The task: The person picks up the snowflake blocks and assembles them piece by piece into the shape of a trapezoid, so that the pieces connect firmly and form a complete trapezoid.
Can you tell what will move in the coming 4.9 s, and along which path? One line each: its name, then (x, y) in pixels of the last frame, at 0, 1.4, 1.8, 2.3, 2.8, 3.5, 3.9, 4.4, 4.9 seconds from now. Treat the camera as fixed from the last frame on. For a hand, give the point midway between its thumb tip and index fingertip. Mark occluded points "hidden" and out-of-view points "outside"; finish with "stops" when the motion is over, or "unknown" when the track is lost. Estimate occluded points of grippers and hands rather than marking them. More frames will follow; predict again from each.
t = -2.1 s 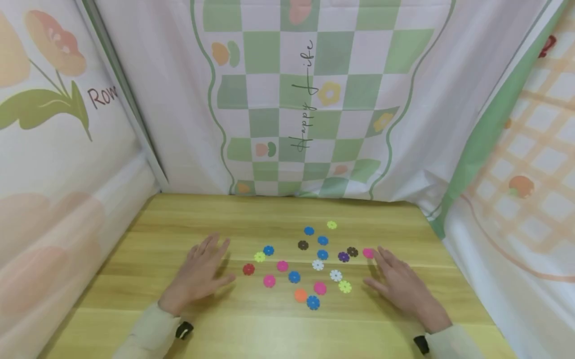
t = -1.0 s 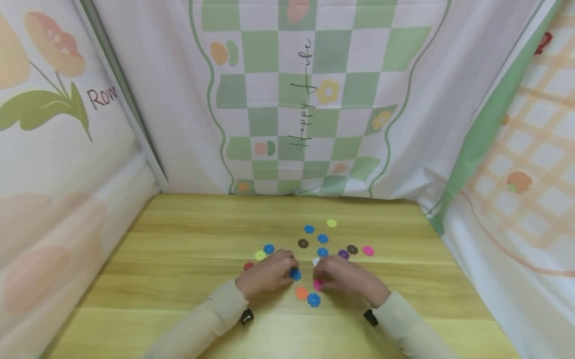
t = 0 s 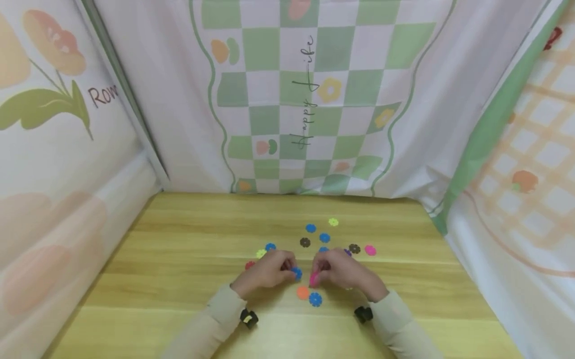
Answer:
blue snowflake block: (296, 273) (297, 262) (299, 262) (298, 267) (276, 264) (229, 256) (229, 256) (228, 252) (219, 247)
pink snowflake block: (314, 279) (309, 261) (310, 261) (306, 267) (275, 260) (237, 251) (238, 250) (237, 247) (226, 242)
red snowflake block: (250, 265) (250, 265) (250, 265) (250, 265) (250, 265) (250, 265) (249, 267) (233, 264) (228, 263)
left hand: (308, 274) (307, 261) (310, 261) (309, 266) (287, 263) (242, 254) (240, 254) (240, 250) (229, 245)
right hand: (324, 280) (321, 264) (322, 263) (317, 267) (309, 263) (266, 267) (259, 270) (266, 262) (244, 265)

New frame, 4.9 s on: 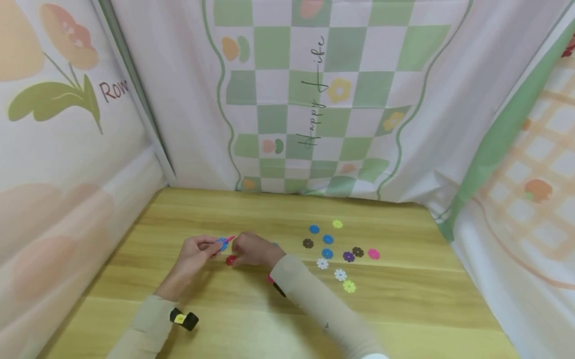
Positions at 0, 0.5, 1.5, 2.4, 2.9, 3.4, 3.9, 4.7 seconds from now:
blue snowflake block: (223, 244) (222, 244) (263, 246) (277, 249) (277, 249) (263, 248) (240, 249) (238, 249)
pink snowflake block: (230, 239) (230, 238) (271, 245) (287, 248) (287, 250) (272, 245) (248, 244) (246, 244)
red snowflake block: (231, 260) (238, 259) (294, 239) (299, 244) (295, 246) (281, 242) (256, 241) (254, 240)
left hand: (233, 243) (233, 243) (275, 246) (289, 250) (289, 253) (274, 249) (251, 250) (249, 249)
right hand: (247, 263) (248, 263) (305, 242) (311, 248) (306, 251) (298, 248) (280, 248) (279, 259)

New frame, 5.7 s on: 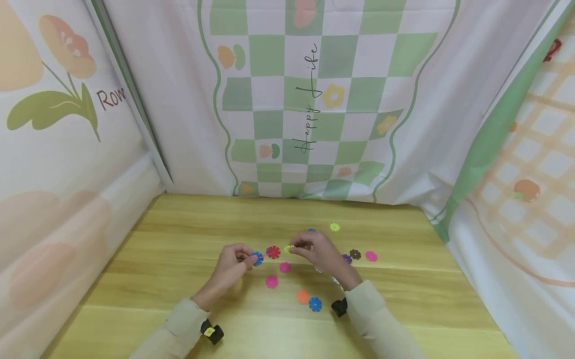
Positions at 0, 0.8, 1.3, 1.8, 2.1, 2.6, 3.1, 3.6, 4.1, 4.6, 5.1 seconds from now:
blue snowflake block: (257, 258) (260, 260) (263, 262) (255, 259) (245, 259) (243, 258) (245, 258) (253, 258) (258, 259) stops
pink snowflake block: (266, 255) (269, 257) (272, 259) (263, 255) (253, 255) (250, 254) (253, 254) (261, 254) (266, 256) stops
red snowflake block: (273, 252) (278, 255) (280, 257) (272, 252) (260, 251) (258, 250) (261, 250) (270, 251) (275, 252) (276, 255) (278, 257)
yellow snowflake block: (288, 248) (289, 251) (286, 253) (281, 248) (270, 247) (268, 246) (269, 246) (279, 247) (284, 249) (286, 252) (288, 254)
blue snowflake block: (271, 252) (271, 252) (271, 252) (271, 252) (271, 252) (271, 252) (284, 254) (298, 244) (297, 247) (297, 249) (297, 252)
left hand: (268, 259) (271, 259) (273, 262) (266, 258) (256, 258) (254, 257) (256, 258) (265, 258) (269, 259) stops
right hand: (301, 251) (303, 255) (300, 257) (296, 250) (289, 246) (284, 255) (296, 251) (312, 243) (310, 245) (311, 248) (311, 251)

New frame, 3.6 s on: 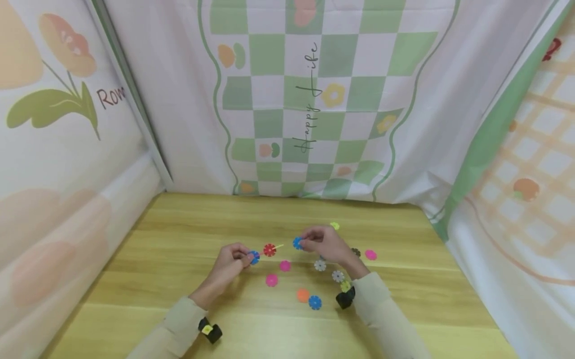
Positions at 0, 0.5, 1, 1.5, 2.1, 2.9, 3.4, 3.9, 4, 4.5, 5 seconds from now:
blue snowflake block: (253, 257) (258, 258) (260, 259) (261, 260) (258, 258) (262, 258) (268, 274) (263, 288) (263, 290) (256, 295) (257, 296)
pink snowflake block: (261, 253) (266, 255) (268, 256) (270, 258) (267, 257) (270, 256) (275, 268) (269, 281) (268, 283) (260, 287) (260, 287)
red snowflake block: (270, 250) (275, 251) (276, 254) (278, 256) (276, 255) (278, 255) (281, 263) (274, 275) (274, 276) (263, 278) (264, 278)
yellow snowflake block: (279, 246) (284, 248) (286, 251) (288, 253) (286, 255) (287, 253) (290, 258) (279, 266) (279, 268) (268, 269) (266, 269)
blue snowflake block: (298, 243) (296, 246) (297, 248) (297, 251) (297, 253) (295, 250) (296, 251) (287, 259) (287, 259) (273, 260) (270, 259)
left hand: (265, 257) (269, 258) (270, 259) (271, 259) (269, 258) (273, 259) (279, 261) (294, 257) (294, 258) (284, 258) (282, 258)
right hand: (312, 242) (310, 244) (311, 247) (311, 250) (310, 252) (310, 250) (309, 250) (297, 257) (295, 257) (297, 257) (295, 267)

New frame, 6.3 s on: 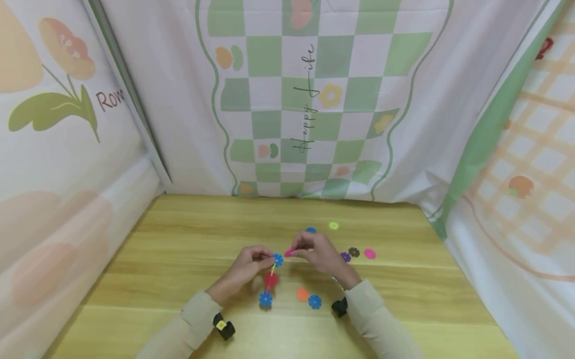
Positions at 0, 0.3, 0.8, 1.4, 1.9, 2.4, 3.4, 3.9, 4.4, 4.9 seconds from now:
blue snowflake block: (266, 299) (269, 300) (271, 301) (251, 288) (256, 289) (264, 291) stops
pink snowflake block: (269, 290) (271, 291) (272, 290) (251, 279) (257, 280) (265, 282) stops
red snowflake block: (271, 281) (273, 282) (273, 280) (252, 269) (257, 271) (266, 273) stops
yellow snowflake block: (273, 270) (275, 272) (275, 269) (252, 259) (257, 261) (267, 264) (269, 263) stops
blue snowflake block: (278, 260) (280, 262) (278, 260) (254, 250) (259, 251) (268, 254) (272, 255) stops
pink snowflake block: (290, 252) (290, 256) (287, 254) hidden hidden (277, 249) (280, 251) stops
pink snowflake block: hidden hidden hidden (270, 281) (278, 271) (293, 246) (291, 245) stops
left hand: (288, 259) (290, 260) (287, 260) (263, 251) (268, 252) (278, 255) (281, 255) stops
right hand: (303, 253) (301, 256) (296, 256) (281, 280) (289, 270) (304, 246) stops

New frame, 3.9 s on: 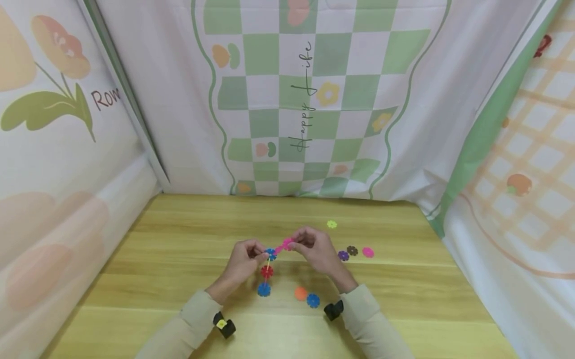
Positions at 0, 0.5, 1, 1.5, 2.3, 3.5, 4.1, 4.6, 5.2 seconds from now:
blue snowflake block: (264, 289) (264, 289) (264, 291) (277, 311) (280, 309) (287, 313) (283, 318) (285, 321) (281, 317)
pink snowflake block: (265, 280) (265, 281) (266, 282) (276, 301) (276, 300) (284, 304) (282, 307) (283, 309) (279, 306)
red snowflake block: (267, 271) (267, 272) (268, 273) (274, 290) (273, 290) (280, 293) (280, 297) (282, 299) (277, 296)
yellow snowflake block: (268, 262) (268, 264) (270, 265) (273, 280) (270, 280) (277, 283) (278, 285) (280, 287) (274, 285)
blue snowflake block: (270, 254) (272, 256) (273, 256) (273, 270) (267, 270) (275, 272) (277, 275) (279, 276) (272, 275)
pink snowflake block: (288, 244) (287, 246) (286, 247) (283, 256) (275, 253) (284, 256) (285, 259) (287, 261) (281, 259)
orange snowflake block: (300, 293) (300, 293) (300, 293) (300, 293) (301, 295) (294, 244) (290, 249) (293, 252) (286, 252)
left hand: (279, 256) (280, 256) (281, 256) (296, 252) (288, 251) (295, 254) (297, 256) (299, 258) (293, 256)
right hand: (302, 243) (301, 245) (299, 245) (296, 252) (312, 296) (307, 244) (302, 248) (305, 252) (323, 280)

